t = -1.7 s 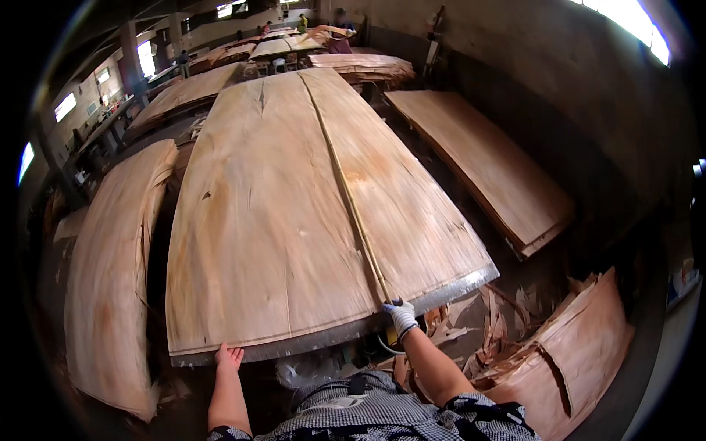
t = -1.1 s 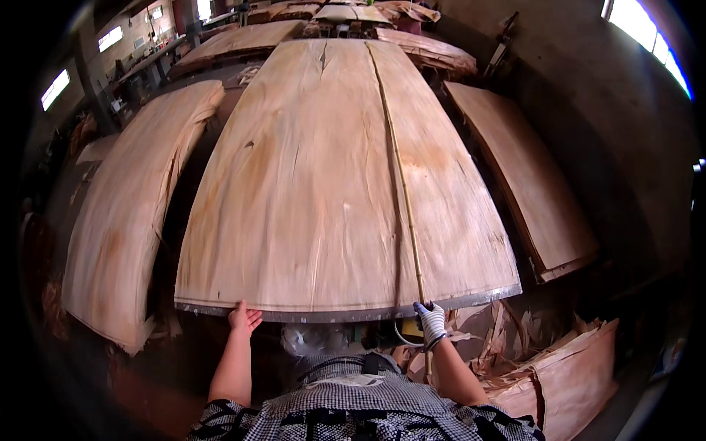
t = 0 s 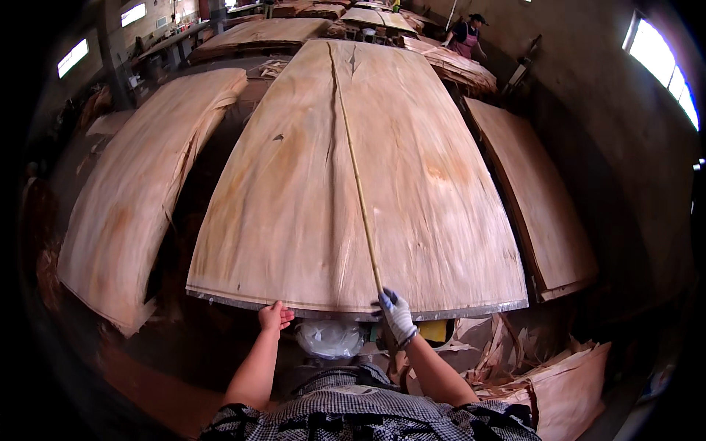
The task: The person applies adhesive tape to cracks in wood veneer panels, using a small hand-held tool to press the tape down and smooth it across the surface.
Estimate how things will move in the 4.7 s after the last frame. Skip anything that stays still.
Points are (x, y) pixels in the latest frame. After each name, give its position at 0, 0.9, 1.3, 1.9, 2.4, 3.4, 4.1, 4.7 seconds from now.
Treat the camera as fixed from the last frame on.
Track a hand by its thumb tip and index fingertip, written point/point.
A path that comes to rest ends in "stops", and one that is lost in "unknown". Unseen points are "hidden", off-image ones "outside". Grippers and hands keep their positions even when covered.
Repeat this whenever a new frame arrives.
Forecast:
long bamboo pole: (355, 165) (374, 187) stops
long white tape strip: hidden hidden hidden (430, 384) (425, 369) (501, 361) (498, 320) (474, 301)
left hand: (279, 300)/(285, 309) (299, 357)/(296, 354) (326, 334)/(324, 334) (417, 387)/(410, 385) (417, 368)/(407, 363) (412, 363)/(415, 339) (494, 328)/(489, 330) (412, 264)/(406, 246)
right hand: (380, 295)/(377, 293) (395, 395)/(395, 390) (411, 399)/(406, 390) (470, 383)/(467, 378) (451, 363)/(449, 362) (560, 372)/(557, 377) (502, 321)/(491, 319) (438, 257)/(437, 260)

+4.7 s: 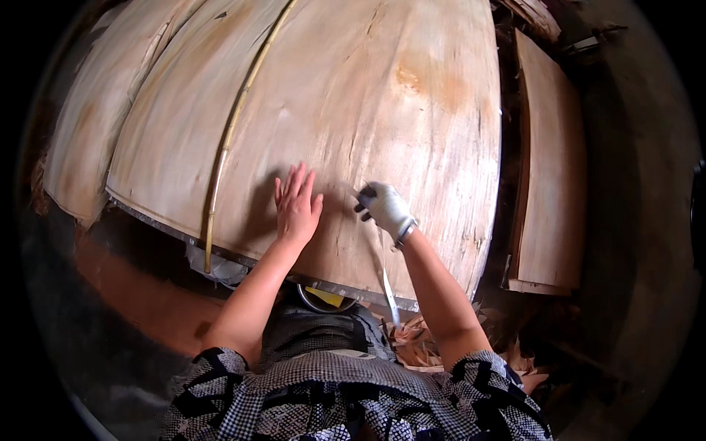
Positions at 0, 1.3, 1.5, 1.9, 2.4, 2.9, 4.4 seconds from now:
small hand knife: (353, 193) (395, 211) (425, 255) (466, 319) (486, 294) (484, 284) (464, 243)
long white tape strip: (386, 281) (376, 283) (391, 316) hidden hidden hidden hidden
left hand: (318, 198)/(313, 170) (349, 178)/(340, 174) (375, 190)/(373, 181) (467, 241)/(464, 235) (474, 247)/(480, 233) (462, 249)/(471, 236) (457, 244)/(466, 228)
right hand: (361, 198)/(360, 201) (398, 218)/(395, 219) (440, 308)/(435, 309) (468, 322)/(463, 322) (487, 299)/(484, 300) (484, 293)/(483, 286) (467, 244)/(467, 250)

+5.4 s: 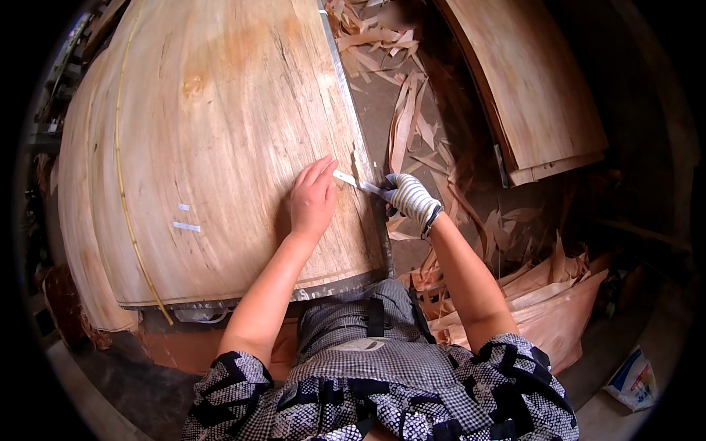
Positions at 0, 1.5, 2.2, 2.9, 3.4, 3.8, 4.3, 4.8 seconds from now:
small hand knife: (370, 189) (372, 195) (375, 195) (365, 217) (373, 224) (361, 212) (388, 188) (372, 176)
left hand: (331, 184)/(336, 163) (350, 184)/(352, 175) (347, 184)/(361, 174) (346, 184)/(360, 174) (346, 181)/(361, 175) (347, 182)/(361, 175) (330, 185)/(337, 168) (358, 186)/(360, 164)
right hand: (385, 196)/(382, 195) (382, 199)/(383, 200) (384, 198)/(386, 200) (375, 225)/(376, 218) (377, 233)/(377, 227) (371, 215)/(364, 199) (393, 200)/(390, 191) (370, 175)/(374, 175)

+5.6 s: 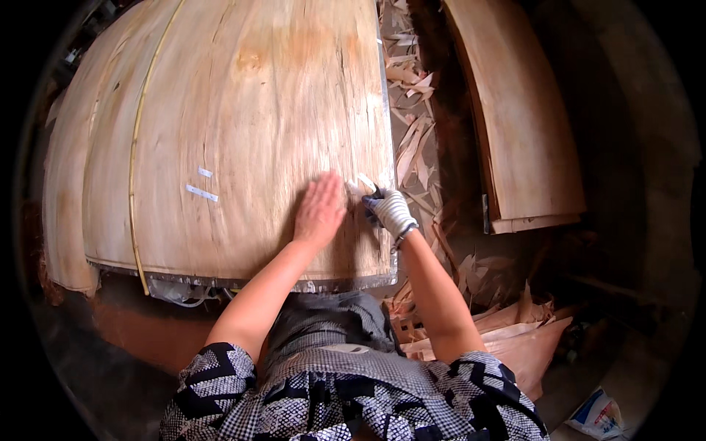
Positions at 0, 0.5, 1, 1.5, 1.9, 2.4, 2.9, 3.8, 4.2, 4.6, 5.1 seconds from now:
long bamboo pole: (137, 123) (137, 123) (137, 123) (137, 123) (137, 123) (143, 98) (183, 102) (187, 95) (233, 280) (244, 296) hidden
large cracked veneer sheet: (226, 116) (226, 116) (226, 116) (226, 116) (226, 116) (226, 116) (226, 116) (192, 100) (186, 102) (175, 97) (198, 90)
small hand knife: (367, 196) (389, 147) (358, 106) (356, 85) hidden hidden hidden hidden hidden hidden hidden
left hand: (341, 209)/(340, 182) (340, 175)/(346, 160) (339, 117)/(340, 99) (340, 84)/(337, 72) (220, 196)/(212, 180) (160, 273)/(156, 275) (210, 293)/(214, 297) (248, 235)/(257, 235) (165, 226)/(178, 226) (189, 251)/(202, 256) (154, 261)/(140, 248)
right hand: (365, 202)/(370, 204) (392, 153)/(389, 152) (363, 106)/(366, 104) (353, 83)/(369, 87) (421, 219)/(419, 220) (392, 245)/(406, 244) (386, 239)/(400, 236) (249, 236)/(255, 229) (244, 296)/(242, 284) (263, 301)/(267, 292) (326, 290)/(331, 298)

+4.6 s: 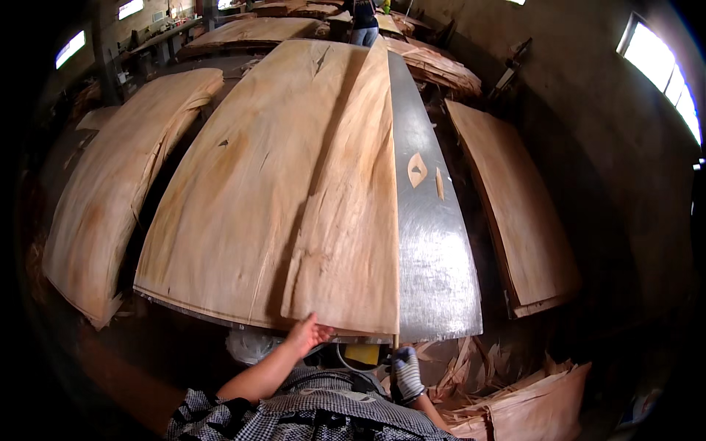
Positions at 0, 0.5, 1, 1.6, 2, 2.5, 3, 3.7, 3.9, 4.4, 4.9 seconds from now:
long bamboo pole: (395, 342) hidden hidden hidden hidden (482, 340) (467, 213) (322, 206) (266, 223) (262, 142) (262, 142)
large cracked veneer sheet: (287, 182) (311, 185) (343, 187) (358, 180) (359, 180) (348, 202) stops
left hand: (313, 314)/(324, 321) (253, 319)/(238, 302) (304, 314)/(288, 293) (317, 313)/(303, 289) (320, 315)/(304, 291) (319, 313)/(303, 288) (320, 314)/(308, 291) (280, 352)/(277, 341) (253, 348)/(267, 349) (270, 373)/(269, 370) (318, 385)/(315, 385)
right hand: (391, 355)/(394, 349) (442, 340)/(445, 346) (472, 327)/(474, 332) (477, 332)/(476, 341) (474, 330)/(473, 336) (479, 360)/(481, 366) (480, 373)/(478, 379) (334, 337)/(333, 334) (290, 344)/(284, 335) (364, 395)/(360, 391) (401, 396)/(398, 388)

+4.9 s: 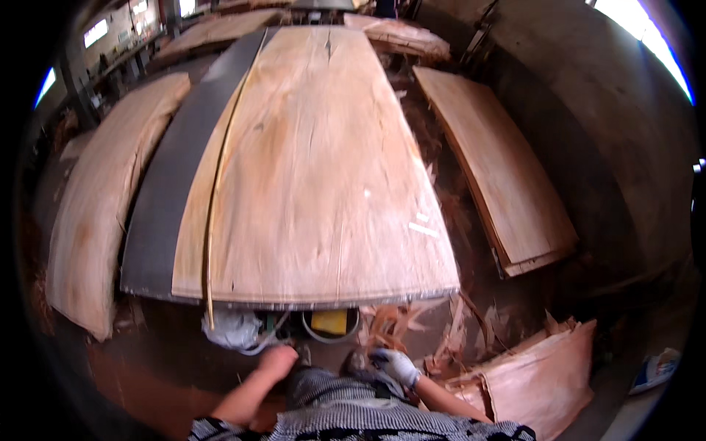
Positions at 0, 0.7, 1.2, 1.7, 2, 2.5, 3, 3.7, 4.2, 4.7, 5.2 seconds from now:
small hand knife: hidden hidden hidden hidden hidden hidden (396, 57) outside outside (400, 26) (390, 30)
short white tape piece: hidden hidden hidden hidden hidden hidden hidden hidden outside (402, 36) (394, 37)
left hand: (290, 359)/(289, 360) (442, 321)/(441, 317) (470, 251)/(466, 248) (455, 193)/(450, 194) (448, 139)/(444, 139) (396, 76)/(392, 73) outside (335, 4)/(331, 7) outside (338, 41)/(330, 44) (342, 66)/(331, 63)
right hand: (375, 364)/(371, 356) (456, 347)/(456, 344) (515, 290)/(513, 290) (511, 209)/(509, 209) (515, 192)/(512, 195) (457, 103)/(455, 105) (398, 58)/(394, 58) outside outside (399, 28)/(400, 28) (391, 32)/(391, 32)

